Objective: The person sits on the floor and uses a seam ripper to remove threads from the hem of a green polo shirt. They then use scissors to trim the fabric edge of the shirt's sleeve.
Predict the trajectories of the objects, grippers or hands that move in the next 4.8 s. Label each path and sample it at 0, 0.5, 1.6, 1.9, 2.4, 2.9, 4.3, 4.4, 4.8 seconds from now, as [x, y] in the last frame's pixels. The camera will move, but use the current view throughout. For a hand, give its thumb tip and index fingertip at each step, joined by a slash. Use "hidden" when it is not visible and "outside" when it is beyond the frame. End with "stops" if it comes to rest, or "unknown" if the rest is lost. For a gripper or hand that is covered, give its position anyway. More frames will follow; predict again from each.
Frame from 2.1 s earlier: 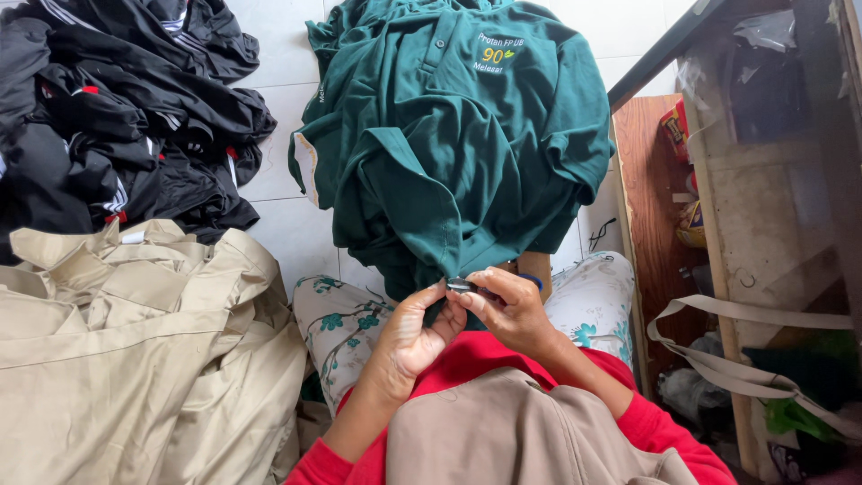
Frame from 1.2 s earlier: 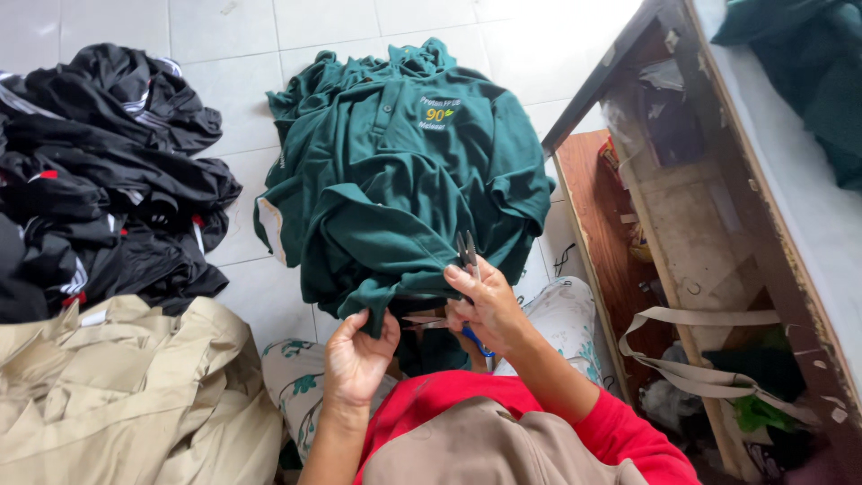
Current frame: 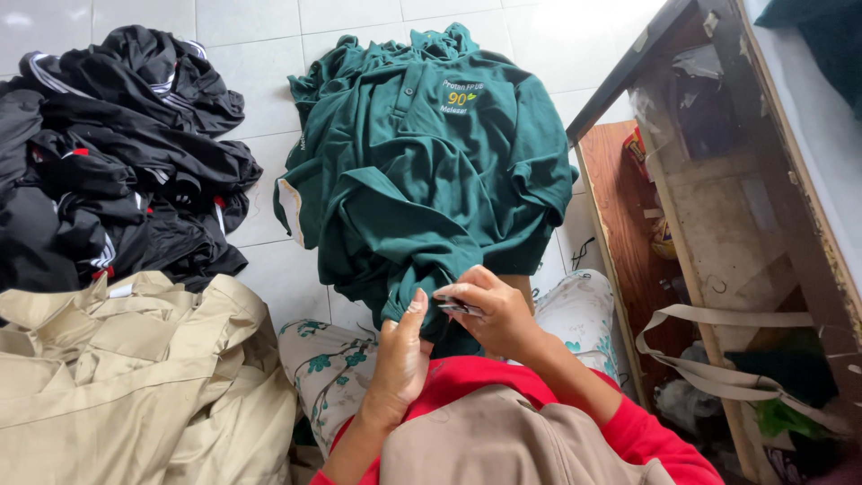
small black thread snips: [461, 307] [491, 261] [466, 298] [464, 297] [470, 286] [468, 294] [499, 294] [499, 298] [471, 313]
left hand: [422, 292]/[435, 298] [424, 297]/[437, 291] [434, 301]/[433, 283] [433, 299]/[431, 278] [443, 308]/[436, 282] [389, 275]/[416, 265] [442, 305]/[443, 297] [434, 300]/[433, 288] [429, 296]/[424, 283]
right hand: [444, 307]/[438, 293] [468, 276]/[469, 293] [460, 303]/[468, 297] [458, 302]/[464, 296] [447, 291]/[441, 282] [447, 306]/[446, 319] [472, 294]/[466, 308] [474, 303]/[471, 323] [470, 322]/[460, 322]

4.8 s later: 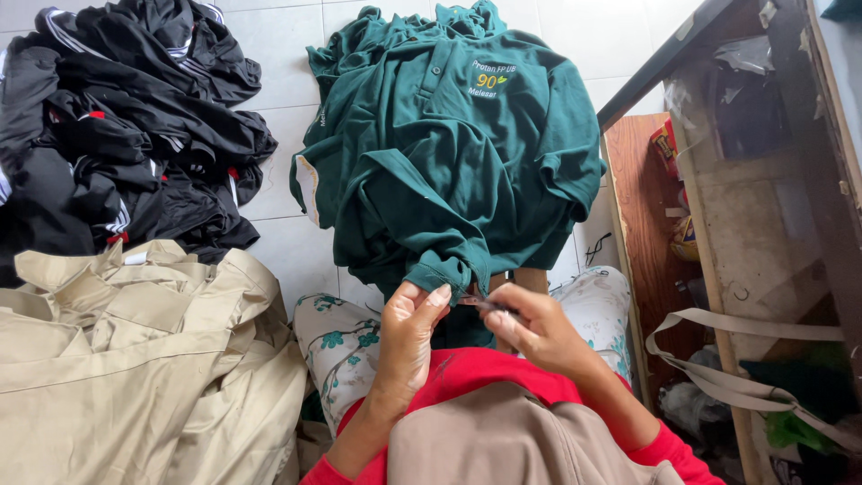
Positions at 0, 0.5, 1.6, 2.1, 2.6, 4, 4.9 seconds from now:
small black thread snips: [493, 306] [493, 295] [484, 292] [480, 296] [487, 304] [490, 281] [516, 279]
left hand: [451, 286]/[446, 272] [462, 289]/[456, 274] [451, 286]/[451, 266] [455, 291]/[456, 271] [446, 288]/[450, 270] [448, 282]/[451, 264] [474, 298]/[471, 313]
right hand: [492, 315]/[481, 314] [479, 301]/[481, 307] [484, 303]/[489, 289] [484, 301]/[482, 292] [460, 306]/[460, 291] [473, 297]/[476, 281] [484, 287]/[494, 293]

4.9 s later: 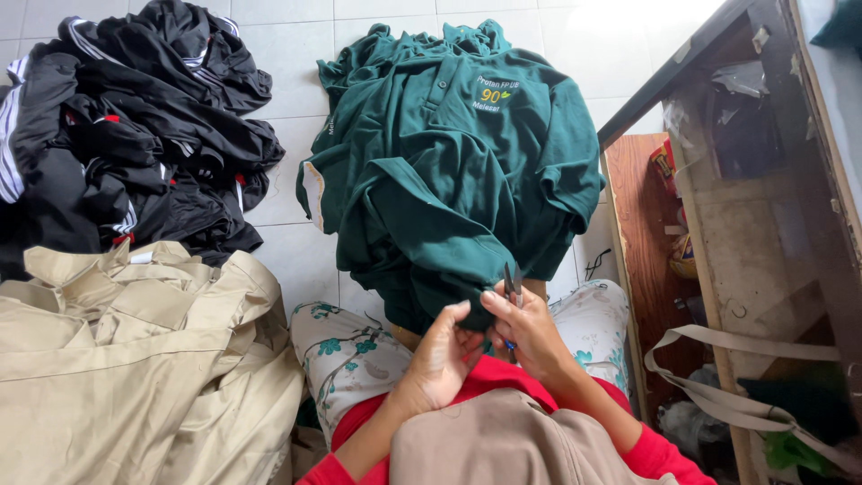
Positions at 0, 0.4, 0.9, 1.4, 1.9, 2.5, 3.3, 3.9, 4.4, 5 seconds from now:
small black thread snips: [513, 287] [591, 277] [656, 208] [613, 225] [463, 278] [462, 300] [490, 277] [483, 296] [479, 277] [483, 283]
left hand: [472, 305]/[469, 320] [408, 238]/[420, 241] [293, 256]/[299, 257] [314, 282]/[321, 264] [457, 327]/[456, 316] [430, 293]/[400, 273] [461, 315]/[451, 288] [422, 296]/[431, 292] [454, 318]/[451, 304] [431, 298]/[427, 294]
right hand: [483, 294]/[492, 300] [564, 292]/[564, 300] [643, 197]/[647, 212] [583, 223]/[593, 222] [437, 291]/[438, 294] [441, 316]/[443, 311] [453, 287]/[456, 291] [458, 316]/[466, 329] [456, 295]/[458, 299] [455, 302]/[453, 290]

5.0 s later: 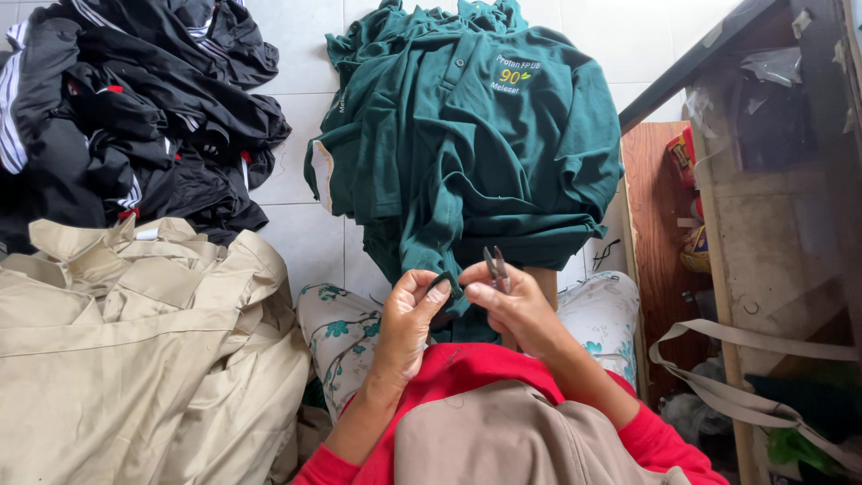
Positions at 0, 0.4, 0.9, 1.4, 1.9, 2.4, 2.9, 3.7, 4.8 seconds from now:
small black thread snips: [498, 271] [485, 351] [482, 292] [478, 287] [474, 316] [469, 289] [492, 282] [488, 299] [478, 296]
left hand: [444, 284]/[440, 279] [423, 277]/[421, 275] [427, 281]/[424, 277] [439, 284]/[436, 276] [435, 284]/[439, 276] [441, 286]/[445, 277] [453, 289]/[454, 276] [451, 289]/[453, 275] [455, 298]/[464, 285]
right hand: [470, 288]/[467, 276] [465, 378]/[462, 378] [465, 298]/[470, 281] [471, 291]/[472, 289] [458, 316]/[454, 313] [466, 298]/[473, 285] [484, 284]/[478, 286] [478, 308]/[468, 292] [482, 303]/[479, 292]

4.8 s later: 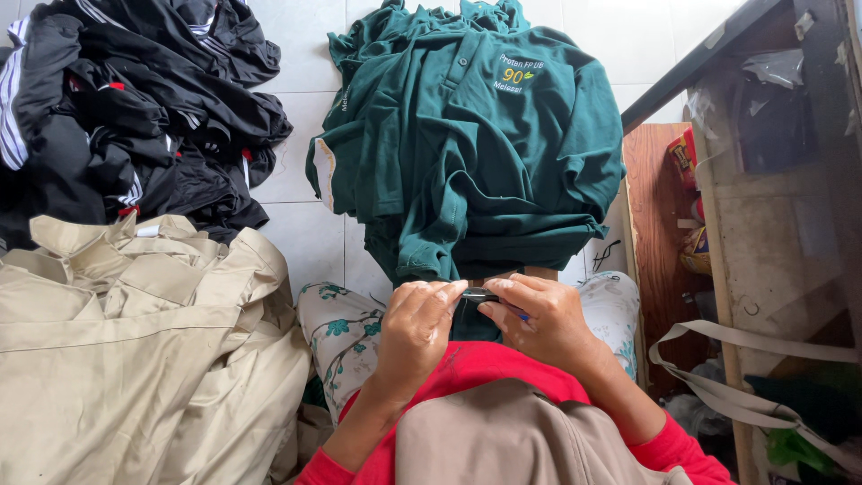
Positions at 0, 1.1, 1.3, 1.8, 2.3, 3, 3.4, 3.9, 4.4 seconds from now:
small black thread snips: [481, 295] [482, 291] [492, 286] [509, 309] [478, 272] [488, 289] [487, 288] [512, 258] [502, 264]
left hand: [458, 297]/[467, 284] [464, 296]/[464, 281] [462, 295]/[460, 278] [441, 282]/[442, 266] [451, 291]/[448, 285] [469, 296]/[473, 291] [468, 297]/[474, 294] [448, 289]/[448, 281] [434, 308]/[438, 296]
right hand: [485, 302]/[482, 291] [481, 296]/[480, 288] [485, 294]/[489, 284] [482, 314]/[485, 330] [483, 277]/[469, 272] [495, 293]/[492, 284] [494, 291]/[490, 285] [514, 254]/[489, 266] [487, 267]/[470, 285]

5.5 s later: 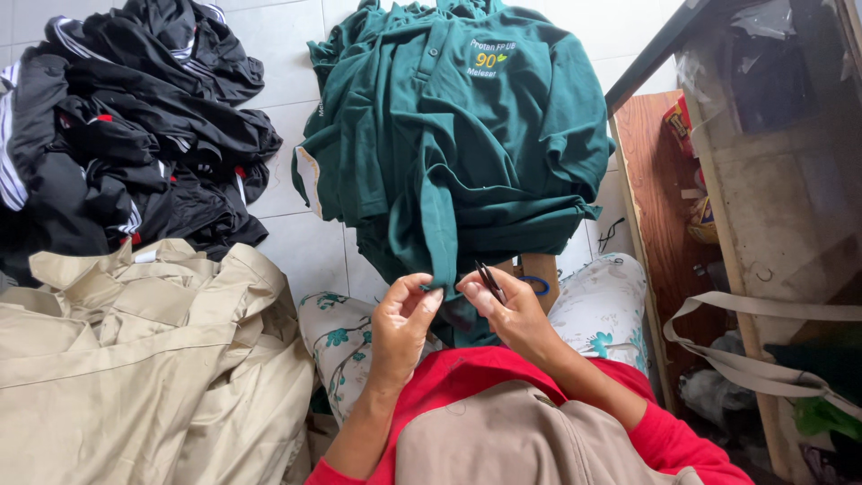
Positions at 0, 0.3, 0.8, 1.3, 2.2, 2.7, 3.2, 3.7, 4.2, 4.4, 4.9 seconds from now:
green polo shirt: [451, 143] [447, 144] [447, 140] [445, 141] [441, 141] [458, 138] [472, 151] [474, 138] [526, 130] [529, 134] [519, 139]
small black thread snips: [490, 283] [472, 291] [459, 288] [459, 287] [466, 294] [474, 277] [552, 198] [590, 220] [633, 245] [623, 245] [572, 259]
left hand: [441, 292]/[435, 277] [438, 290]/[433, 282] [438, 293]/[438, 284] [437, 288]/[437, 282] [436, 297]/[439, 286] [432, 295]/[432, 289] [366, 246]/[366, 246] [475, 170]/[478, 155] [610, 252]/[612, 219] [576, 247]/[575, 243] [461, 214]/[466, 217]
right hand: [464, 285]/[458, 282] [463, 298]/[462, 281] [457, 299]/[459, 287] [460, 294]/[465, 281] [460, 300]/[460, 304] [452, 286]/[457, 285] [543, 194]/[543, 184] [595, 213]/[574, 230] [604, 247]/[598, 244] [596, 248]/[587, 243] [539, 270]/[537, 249]

